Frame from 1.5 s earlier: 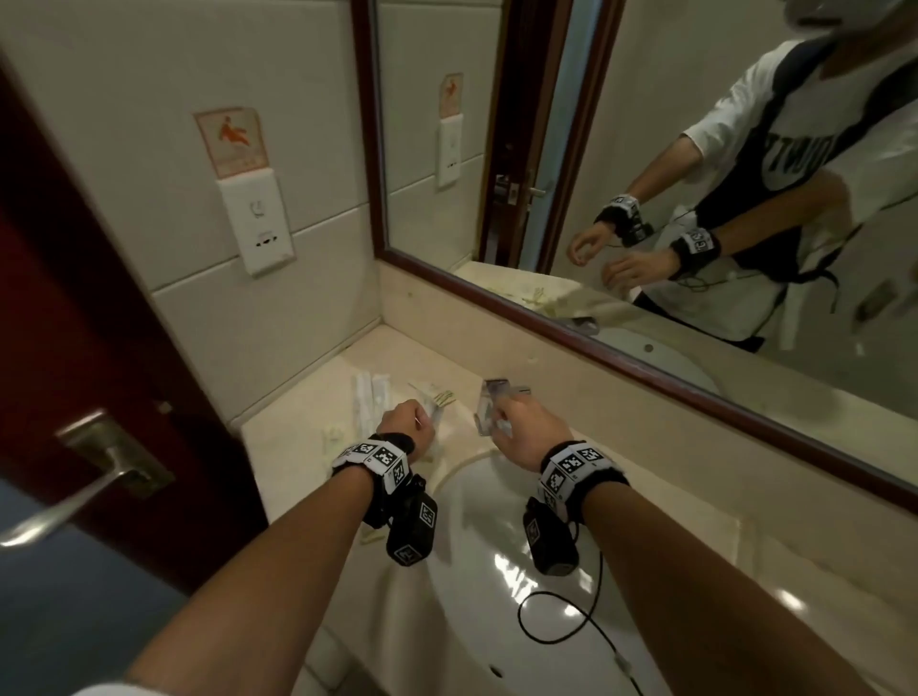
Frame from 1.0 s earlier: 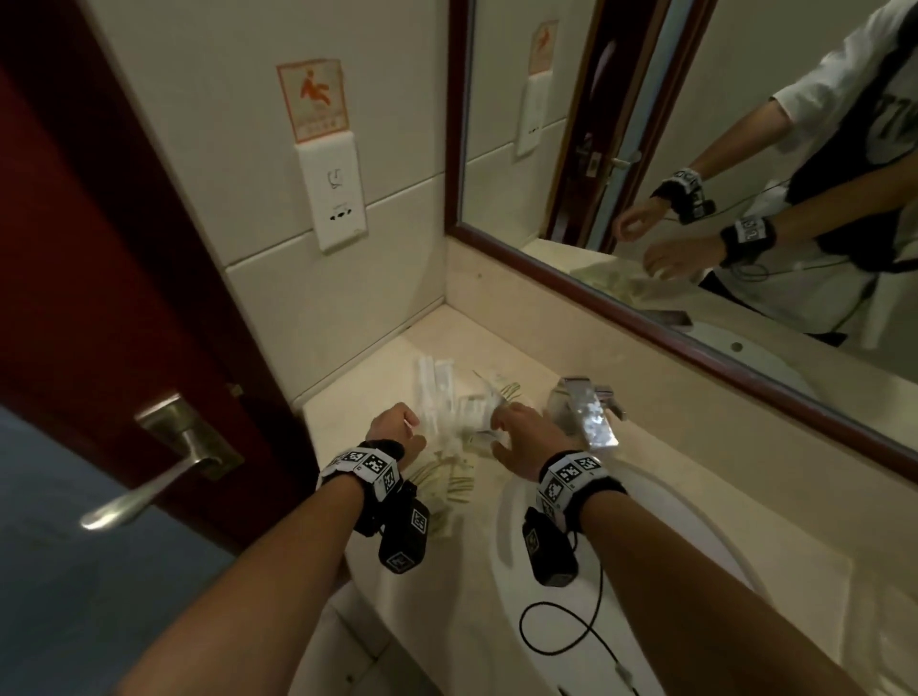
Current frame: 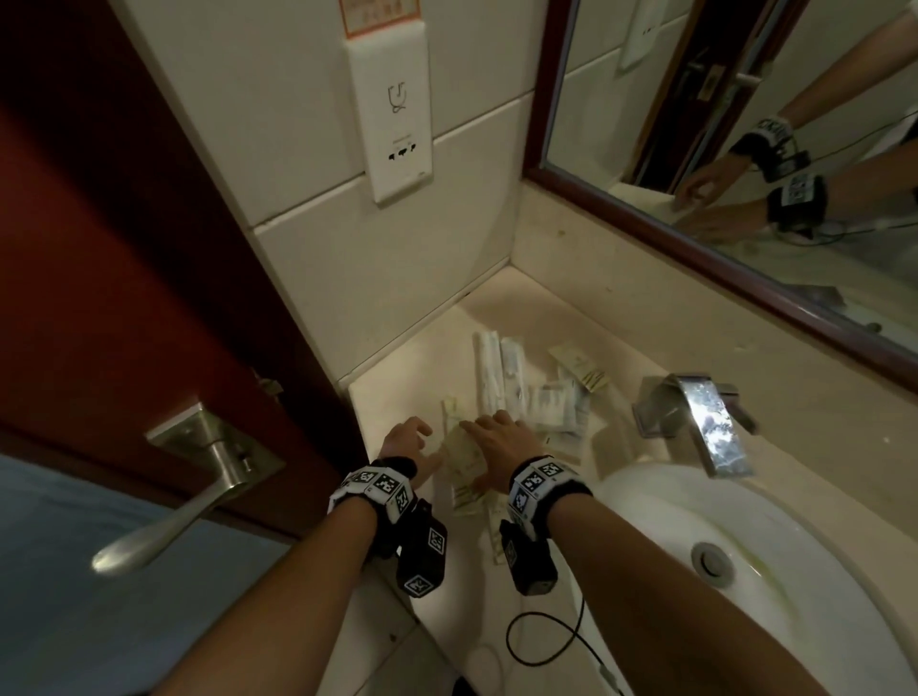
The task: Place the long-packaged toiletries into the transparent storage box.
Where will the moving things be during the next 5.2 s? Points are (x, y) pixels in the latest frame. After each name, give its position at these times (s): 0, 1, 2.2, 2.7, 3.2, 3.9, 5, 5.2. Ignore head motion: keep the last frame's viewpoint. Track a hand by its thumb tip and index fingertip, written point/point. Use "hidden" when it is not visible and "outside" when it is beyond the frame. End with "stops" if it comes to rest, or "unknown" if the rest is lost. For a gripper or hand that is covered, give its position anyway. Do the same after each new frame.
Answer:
square cream packet with gold stripes: (463, 452) (673, 403) (682, 359) (754, 388) outside outside outside outside
square cream packet with gold stripes: (579, 367) (579, 367) (574, 362) (616, 370) (789, 451) outside outside outside
left hand: (440, 454)/(428, 436) (569, 391)/(559, 377) (562, 338)/(572, 330) (631, 342)/(627, 340) (826, 448)/(833, 413) outside outside outside
right hand: (473, 483)/(464, 420) (662, 411)/(677, 385) (674, 353)/(690, 332) (763, 376)/(779, 369) outside outside outside outside

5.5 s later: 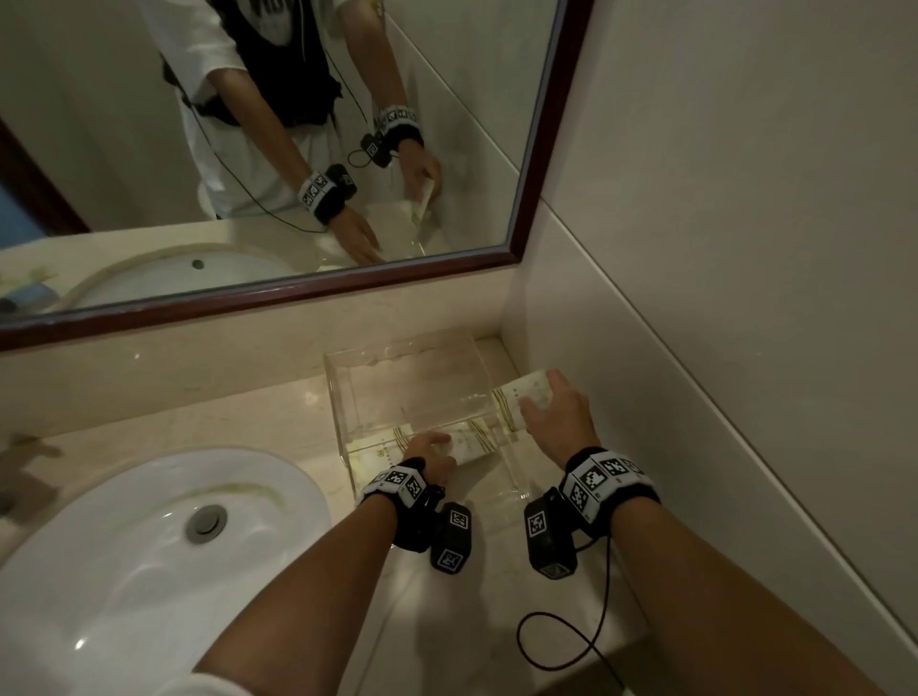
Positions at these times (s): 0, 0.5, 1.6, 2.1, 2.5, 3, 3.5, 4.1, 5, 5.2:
square cream packet with gold stripes: (522, 399) (517, 402) (466, 441) (457, 437) (461, 435) (452, 436) stops
square cream packet with gold stripes: (466, 441) (465, 436) (404, 450) stops
left hand: (452, 464)/(449, 441) (468, 463)/(448, 446) (389, 448)/(404, 446) (389, 440)/(402, 436) (386, 437)/(396, 433) (368, 432)/(378, 428) (228, 439)/(224, 438) outside outside outside
right hand: (525, 395)/(532, 391) (517, 400)/(522, 394) (463, 446)/(479, 433) (460, 440)/(485, 430) (459, 434)/(484, 433) (464, 415)/(478, 411) (323, 418)/(333, 400) outside outside outside

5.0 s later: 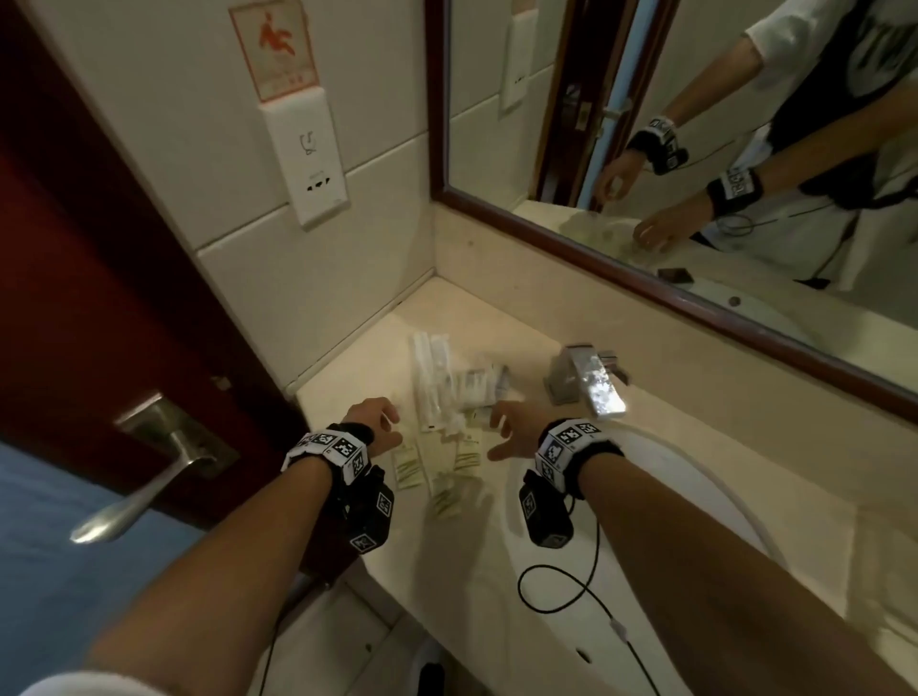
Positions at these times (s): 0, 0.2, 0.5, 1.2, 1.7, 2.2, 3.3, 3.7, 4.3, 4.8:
long cream packet with gold stripes: (439, 476) (439, 476) (439, 476) (429, 455) (449, 449) (464, 419) (663, 421) (851, 534) outside outside
long cream packet with gold stripes: (404, 455) (404, 455) (404, 455) (404, 455) (399, 429) (401, 432) (574, 397) (710, 469) (887, 597) outside
left hand: (399, 436)/(394, 422) (394, 440)/(388, 427) (401, 450)/(394, 437) (398, 451)/(391, 438) (411, 449)/(392, 430) (414, 451)/(383, 425) (562, 423)/(557, 416) (704, 494)/(703, 488) (880, 627)/(879, 614) (917, 678)/(917, 668)
right hand: (485, 457)/(494, 429) (470, 453)/(481, 430) (430, 466)/(451, 449) (422, 479)/(443, 471) (449, 461)/(472, 449) (459, 431)/(482, 433) (659, 434)/(665, 428) (849, 540)/(856, 543) outside outside

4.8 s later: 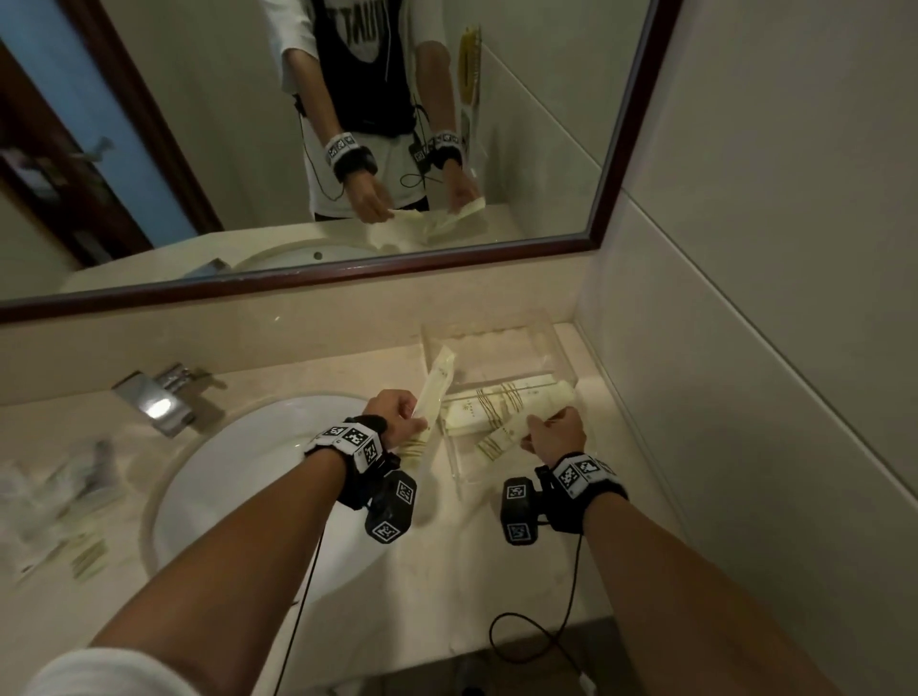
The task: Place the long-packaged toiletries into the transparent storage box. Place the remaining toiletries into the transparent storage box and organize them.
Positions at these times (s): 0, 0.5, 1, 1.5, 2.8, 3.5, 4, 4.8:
long cream packet with gold stripes: (528, 419) (512, 431) (505, 438) (507, 439) hidden hidden hidden hidden
long cream packet with gold stripes: (430, 400) (428, 404) (430, 402) (448, 396) (518, 420) (487, 431) (487, 431) hidden
left hand: (423, 422)/(411, 418) (421, 426)/(411, 423) (423, 425)/(411, 424) (438, 419)/(428, 416) (481, 428)/(489, 424) (475, 418)/(478, 409) (387, 385)/(382, 375) (83, 476)/(69, 474)
right hand: (532, 421)/(541, 417) (518, 433)/(528, 433) (504, 440)/(508, 453) (516, 445)/(513, 450) (573, 410)/(572, 410) (548, 397)/(548, 398) (453, 361)/(454, 361) (167, 431)/(166, 421)

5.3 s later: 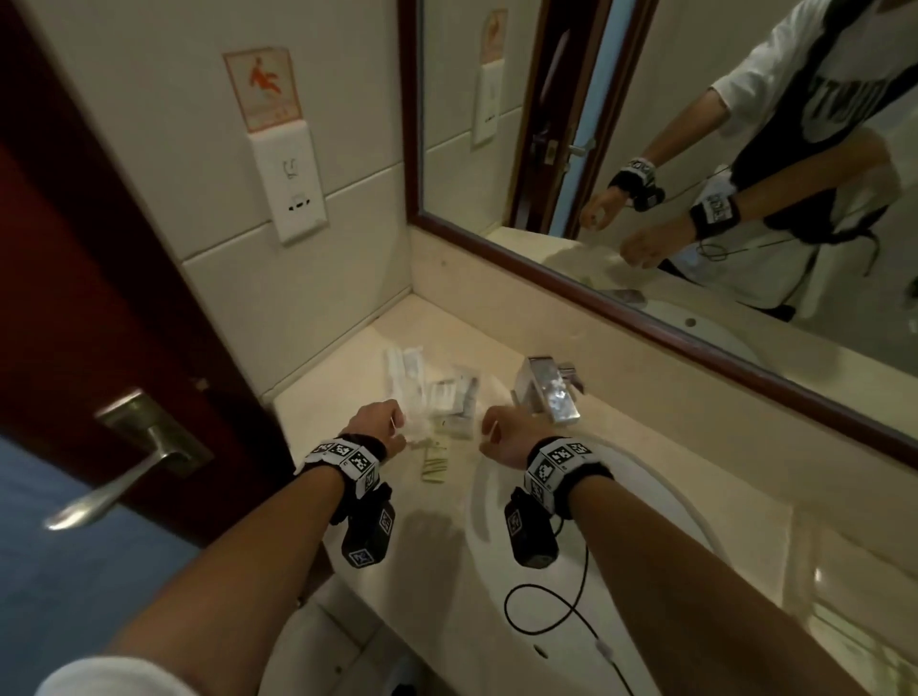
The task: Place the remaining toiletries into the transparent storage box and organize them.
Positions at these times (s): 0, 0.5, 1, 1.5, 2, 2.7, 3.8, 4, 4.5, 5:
long white wrapped toiletry: (397, 387) (397, 387) (397, 387) (394, 382) (391, 379) (460, 345) (474, 345) (490, 334) (617, 352) (826, 467)
long white wrapped toiletry: (415, 385) (415, 385) (415, 385) (415, 385) (415, 385) (416, 378) (403, 375) (420, 352) (522, 337) (691, 412)
left hand: (403, 438)/(398, 426) (381, 431)/(378, 420) (372, 422)/(368, 413) (382, 420)/(378, 414) (362, 426)/(359, 417) (428, 408)/(411, 394) (399, 403)/(402, 390) (409, 386)/(419, 372) (500, 377)/(516, 364) (660, 452)/(684, 445)
right hand: (482, 445)/(486, 434) (451, 430)/(460, 419) (438, 401)/(463, 380) (392, 406)/(414, 398) (388, 410)/(400, 402) (460, 380)/(471, 374) (479, 381)/(486, 375) (498, 374)/(506, 370) (637, 404)/(635, 395) (857, 537)/(845, 518)

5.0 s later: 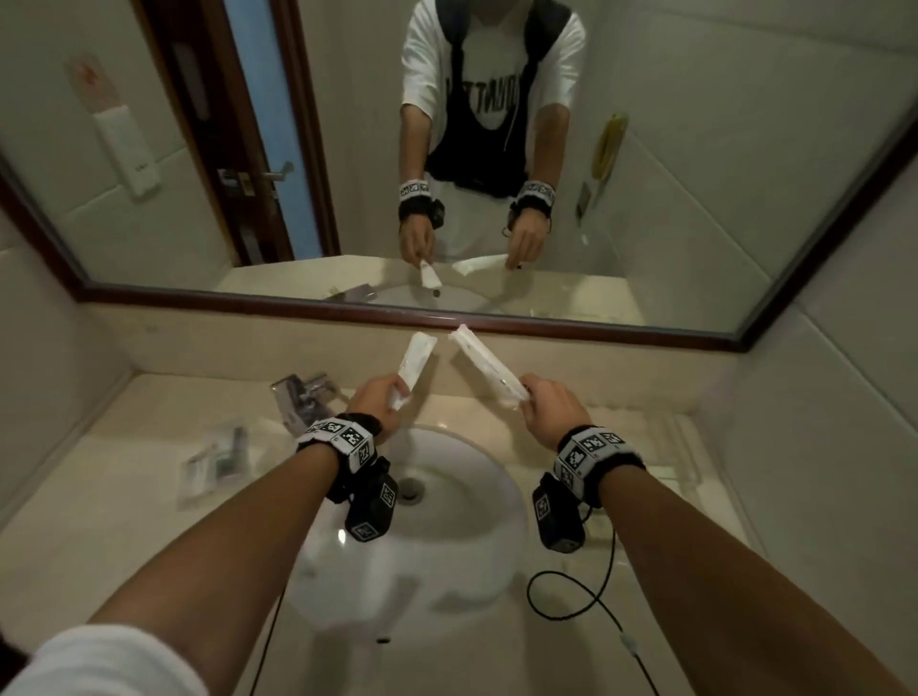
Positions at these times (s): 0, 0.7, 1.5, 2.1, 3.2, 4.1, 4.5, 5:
long white wrapped toiletry: (489, 364) (615, 487) (613, 550) (605, 552) (655, 553) stops
long white wrapped toiletry: (412, 367) (541, 422) (551, 440) (561, 443) (655, 523) (659, 541) stops
left hand: (388, 413)/(406, 396) (511, 461)/(527, 447) (520, 476)/(535, 465) (529, 479)/(545, 469) (600, 520)/(624, 525) (622, 541)/(630, 540) (618, 540)/(629, 539) (609, 523)/(615, 523)
right hand: (525, 402)/(518, 393) (664, 503)/(658, 505) (668, 548)/(654, 545) (644, 556)/(623, 547) (730, 524)/(712, 518) (725, 512)/(707, 507) (716, 507)/(702, 505) (702, 497)/(687, 492)

